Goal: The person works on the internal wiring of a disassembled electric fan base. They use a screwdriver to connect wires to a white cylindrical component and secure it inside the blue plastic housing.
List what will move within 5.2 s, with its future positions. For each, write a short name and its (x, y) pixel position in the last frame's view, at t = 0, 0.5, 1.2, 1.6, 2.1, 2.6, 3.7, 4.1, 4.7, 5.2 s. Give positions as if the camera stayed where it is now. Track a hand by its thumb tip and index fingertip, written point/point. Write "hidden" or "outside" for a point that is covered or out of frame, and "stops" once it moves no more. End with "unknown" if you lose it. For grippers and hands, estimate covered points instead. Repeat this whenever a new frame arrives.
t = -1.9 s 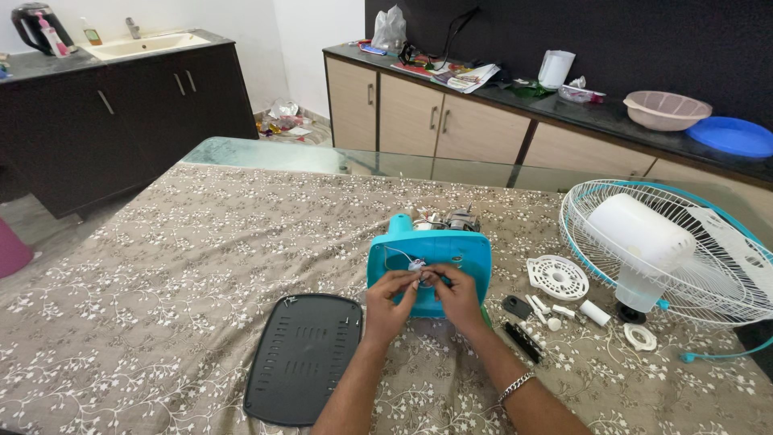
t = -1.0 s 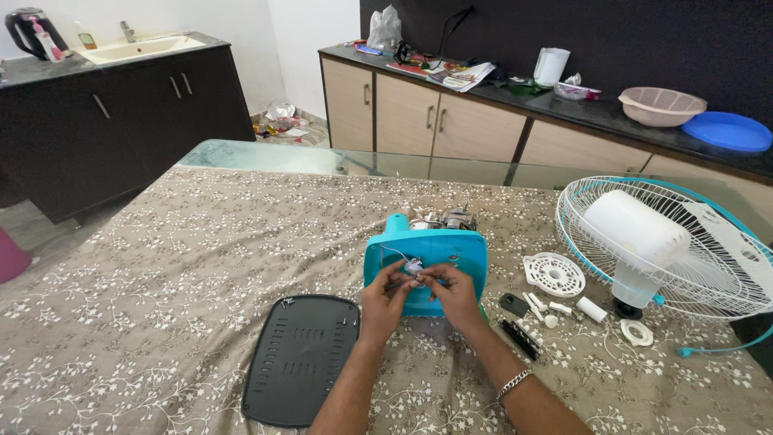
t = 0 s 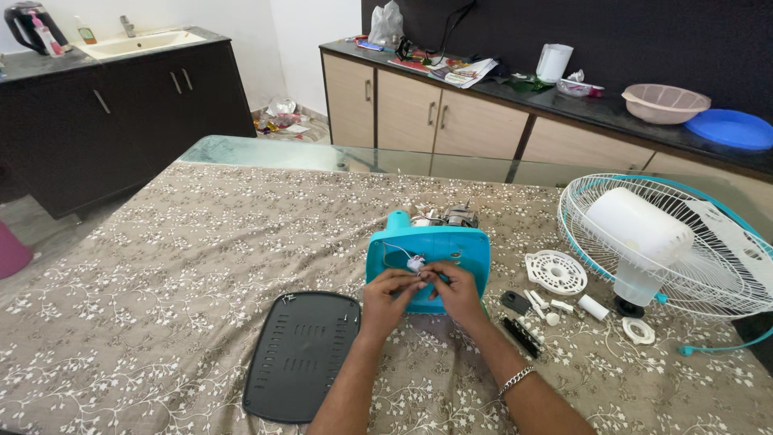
blue plastic fan base: (429, 265) (429, 265) (429, 265) (429, 265) (429, 265) (429, 265) (355, 267) (383, 259) (423, 274) (422, 275)
white cylindrical capacitor with wires: (417, 265) (415, 266) (415, 267) (420, 271) (419, 271) (366, 264) (366, 264) (366, 264) (366, 264) (416, 278)
left hand: (418, 287)/(418, 278) (410, 278)/(404, 268) (404, 271)/(389, 261) (397, 270)/(389, 265) (397, 273)/(394, 267) (365, 261)/(344, 252) (299, 245)/(318, 243) (318, 243)/(322, 244) (364, 257)/(361, 254) (407, 262)/(358, 243)
right hand: (428, 274)/(422, 269) (427, 278)/(421, 271) (426, 278)/(423, 271) (448, 266)/(445, 265) (451, 269)/(448, 268) (447, 273)/(458, 269) (443, 293)/(440, 295) (466, 288)/(453, 263) (470, 269)/(474, 274) (471, 273)/(484, 266)

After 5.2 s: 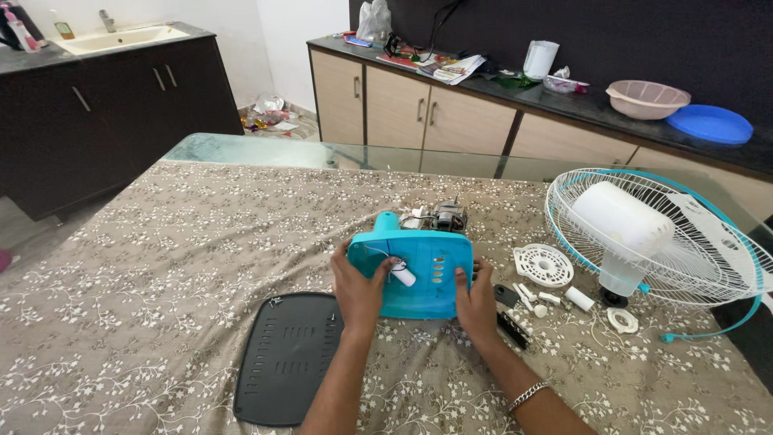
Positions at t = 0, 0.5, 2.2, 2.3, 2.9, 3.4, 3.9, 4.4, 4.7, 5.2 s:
blue plastic fan base: (411, 271) (408, 271) (405, 270) (409, 269) (415, 254) stops
white cylindrical capacitor with wires: (402, 273) (401, 273) (410, 259) stops
left hand: (395, 258)/(346, 240) (410, 276)/(397, 271) (357, 278)/(346, 266) (352, 273)/(347, 271) (354, 269)/(345, 265) (338, 328)/(330, 316) (338, 307)/(333, 307) (400, 306)/(401, 292) (339, 331)/(339, 314) (344, 326)/(343, 315)

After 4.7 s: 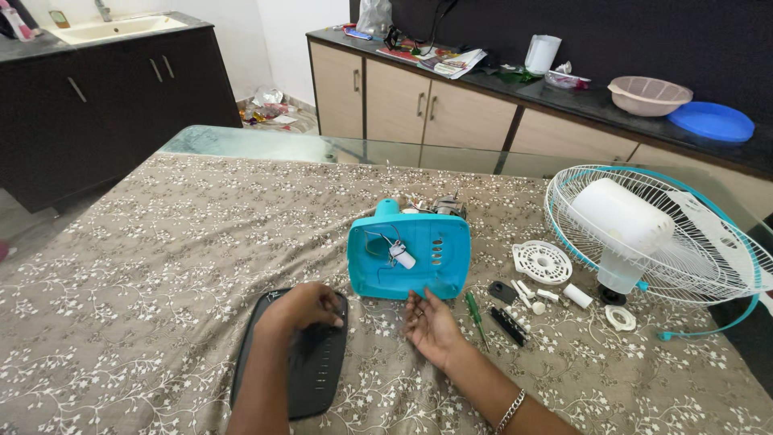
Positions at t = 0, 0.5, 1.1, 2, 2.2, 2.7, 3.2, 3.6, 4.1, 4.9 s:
green-handled screwdriver: (476, 318) (476, 318) (476, 318) (483, 320) (485, 321) (519, 274) (551, 272) (488, 268) (465, 275) (449, 281)
black switch block with white buttons: (508, 326) (508, 326) (508, 326) (508, 326) (508, 326) (508, 326) (503, 308) (433, 269) (412, 284) (411, 279)
left hand: (336, 325)/(336, 309) (341, 320)/(340, 309) (405, 314)/(411, 292) (463, 285)/(459, 276) (469, 280)/(463, 277) (497, 302)/(489, 293) (497, 315)/(495, 301) (431, 278)/(424, 277) (408, 273)/(412, 263) (401, 267)/(413, 263)
right hand: (425, 290)/(411, 295) (424, 289)/(404, 295) (427, 291)/(407, 304) (451, 307)/(456, 287) (470, 304)/(477, 286) (523, 250)/(513, 248) (567, 243)/(553, 238) (490, 256)/(476, 254) (457, 274)/(452, 268) (425, 296)/(432, 287)

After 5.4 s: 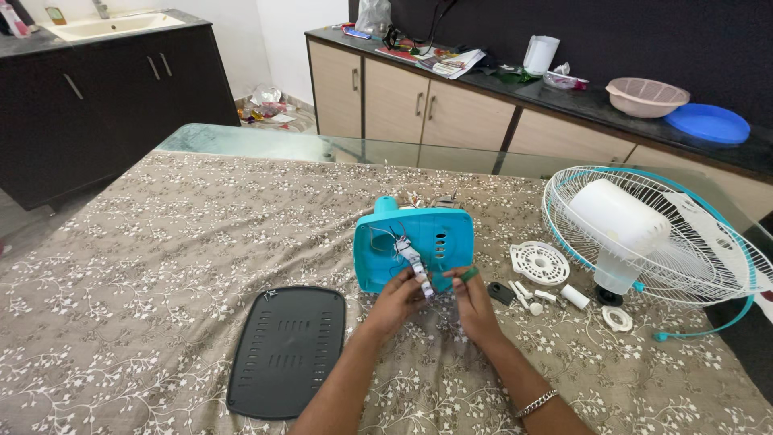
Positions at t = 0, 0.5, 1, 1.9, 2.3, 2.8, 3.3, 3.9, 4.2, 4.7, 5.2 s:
green-handled screwdriver: (460, 277) (466, 285) (453, 290) (455, 290) (443, 292) (444, 294) (460, 287) (459, 285) (455, 286) (456, 282) (449, 287)
right hand: (455, 280)/(448, 276) (459, 288)/(467, 279) (443, 298)/(454, 278) (449, 293)/(459, 278) (442, 300)/(444, 288) (439, 301)/(445, 281) (465, 289)/(471, 275) (465, 289)/(471, 277) (456, 293)/(458, 279) (461, 291)/(460, 275) (445, 294)/(452, 279)

